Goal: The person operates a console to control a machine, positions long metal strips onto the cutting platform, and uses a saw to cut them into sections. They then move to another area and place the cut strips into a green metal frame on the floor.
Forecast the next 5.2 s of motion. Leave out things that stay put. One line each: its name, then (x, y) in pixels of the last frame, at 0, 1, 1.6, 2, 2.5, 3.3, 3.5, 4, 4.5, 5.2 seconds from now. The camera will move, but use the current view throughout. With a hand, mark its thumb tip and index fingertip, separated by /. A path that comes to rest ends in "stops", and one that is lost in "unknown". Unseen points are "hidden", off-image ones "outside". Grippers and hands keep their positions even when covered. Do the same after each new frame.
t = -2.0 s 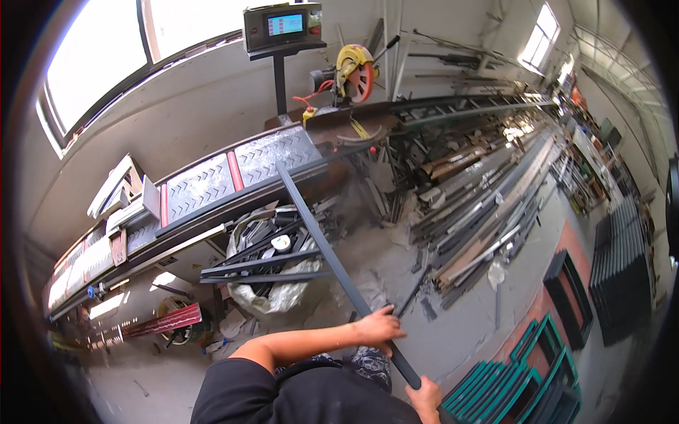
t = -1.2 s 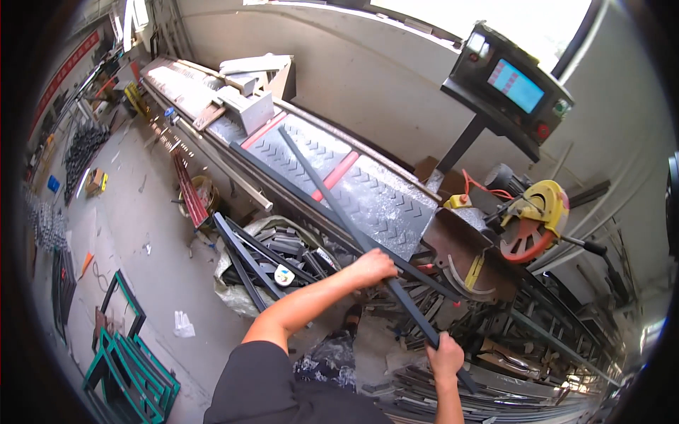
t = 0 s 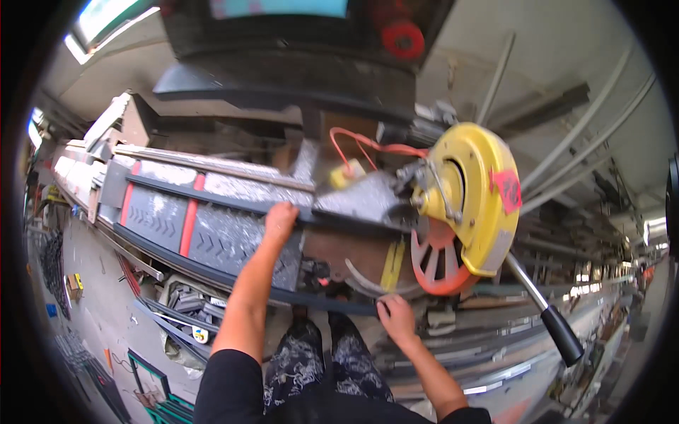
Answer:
right hand: (379, 303)/(382, 300) (310, 52)/(285, 13) (280, 32)/(259, 10) (284, 33)/(262, 10) (280, 34)/outside (273, 41)/(247, 6) (276, 41)/(251, 7) (272, 42)/(250, 11) (307, 33)/(303, 14) (336, 51)/(308, 14)

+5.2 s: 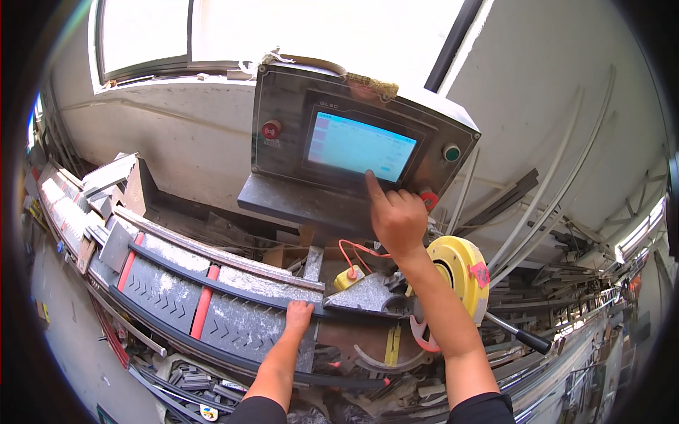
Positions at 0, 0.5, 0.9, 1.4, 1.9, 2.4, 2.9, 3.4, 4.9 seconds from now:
yellow miter saw: (456, 279) (456, 279) (456, 279) (454, 287) (430, 326) (434, 327) (432, 329) (443, 314) (439, 323)
right hand: (381, 199)/(371, 173) (389, 204)/(384, 187) (437, 266)/(433, 249) (518, 338)/(520, 331) (433, 414)/(442, 412) (431, 413)/(435, 414) (417, 410)/(421, 411) (464, 401)/(474, 403) (438, 409)/(446, 413)

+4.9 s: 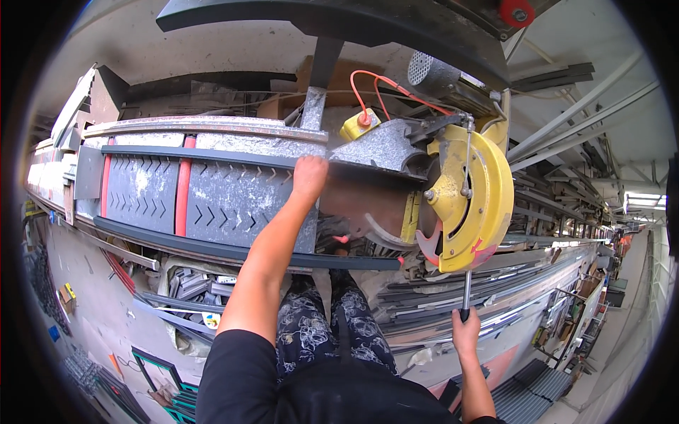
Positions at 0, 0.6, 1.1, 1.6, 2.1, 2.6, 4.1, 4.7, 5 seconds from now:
long dark gray metal strip: (261, 159) (263, 160) (263, 160) (264, 159) (263, 159) (261, 160) (262, 270) (155, 369) (123, 396)
long dark gray metal strip: (238, 252) (238, 252) (238, 252) (238, 252) (238, 252) (238, 252) (259, 290) (158, 354) (120, 377)
yellow miter saw: (469, 198) (469, 198) (476, 198) (478, 196) (477, 197) (470, 200) (491, 172) hidden hidden
left hand: (324, 172)/(323, 170) (324, 171)/(323, 169) (328, 176)/(326, 169) (329, 175)/(326, 169) (329, 175)/(326, 169) (328, 175)/(324, 169) (404, 312)/(400, 305) (230, 421)/(229, 414) (192, 423)/(189, 416)
right hand: (455, 310)/(462, 316) (453, 309)/(459, 315) (454, 309)/(460, 316) (455, 310)/(460, 316) (453, 310)/(458, 315) (443, 306)/(448, 312) (287, 288)/(294, 281) (204, 379)/(207, 376) (162, 400)/(159, 397)

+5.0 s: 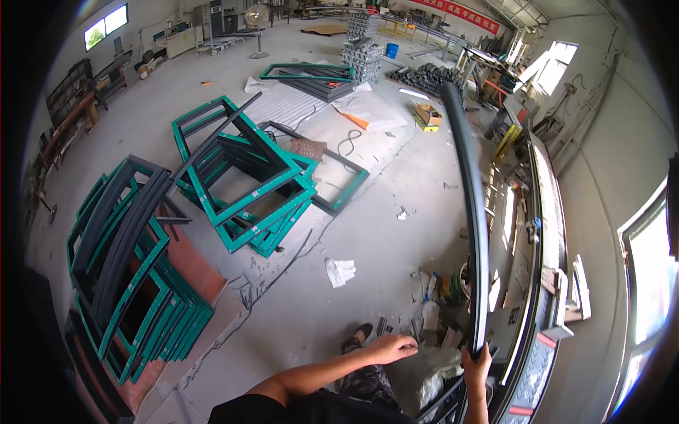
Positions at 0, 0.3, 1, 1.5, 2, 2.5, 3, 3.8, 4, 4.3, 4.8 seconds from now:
long dark gray metal strip: (481, 265) (388, 198) (381, 110) (378, 80) (352, 63) (345, 56) (311, 57) (299, 74) (299, 76) (300, 77) (302, 81)
long dark gray metal strip: (474, 265) (377, 214) (375, 133) (372, 97) (346, 77) (299, 24) (298, 54) (292, 74) (292, 74) (291, 74) (297, 78)
left hand: (414, 353)/(413, 347) (411, 234)/(409, 233) (398, 118)/(400, 125) (393, 86)/(393, 93) (341, 66)/(344, 67) (288, 25)/(287, 25) (298, 50)/(296, 50) (288, 76)/(289, 77) (288, 76)/(288, 77) (287, 77)/(287, 78) (283, 82)/(283, 84)
right hand: (463, 348)/(473, 353) (417, 261)/(424, 267) (412, 129)/(413, 140) (403, 93)/(406, 99) (366, 64)/(370, 65) (353, 58)/(357, 58) (319, 57)/(322, 58) (308, 75)/(311, 75) (309, 76)/(311, 76) (307, 78)/(310, 78) (305, 80)/(309, 83)

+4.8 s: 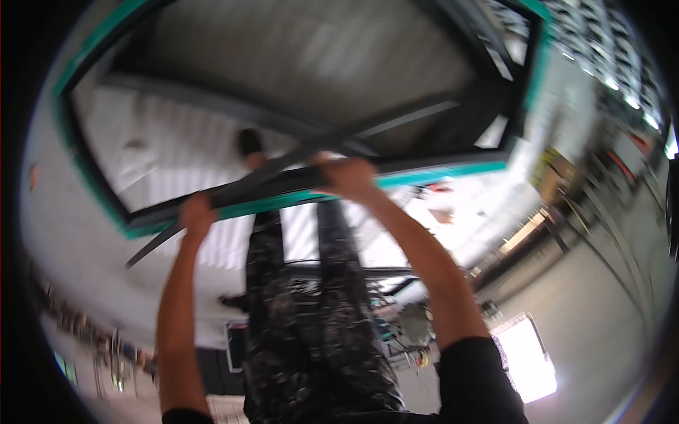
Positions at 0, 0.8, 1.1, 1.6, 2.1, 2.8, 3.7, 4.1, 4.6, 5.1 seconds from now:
long dark gray metal strip: (297, 181) (295, 180) (299, 179) (311, 183) (326, 178) (298, 212) stops
long dark gray metal strip: (260, 176) (251, 154) (258, 159) (267, 187) (263, 188) (254, 187) (88, 361) (42, 230) (218, 3) outside
left hand: (211, 205)/(210, 195) (207, 205)/(205, 197) (209, 208)/(204, 195) (215, 219)/(213, 189) (219, 221)/(210, 193) (217, 215)/(211, 192) unknown
right hand: (318, 194)/(338, 179) (331, 186)/(338, 177) (333, 187)/(334, 173) (336, 185)/(336, 165) (340, 184)/(345, 173) (324, 203)/(328, 188) unknown

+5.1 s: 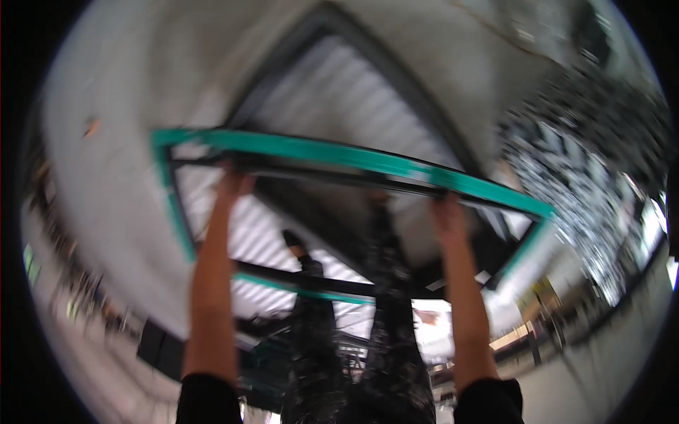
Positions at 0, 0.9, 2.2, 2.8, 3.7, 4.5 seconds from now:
long dark gray metal strip: (337, 177) (298, 166) (233, 213) (233, 213) hidden hidden
left hand: (224, 161)/(244, 155) (233, 150)/(246, 144) (287, 315)/(291, 313) (253, 328)/(257, 326) (326, 291)/(327, 294) (323, 283)/(323, 288)
right hand: (454, 196)/(447, 187) (469, 199)/(458, 187) (353, 248)/(355, 248) (350, 336)/(353, 329) (360, 296)/(363, 293) (369, 292)/(377, 293)

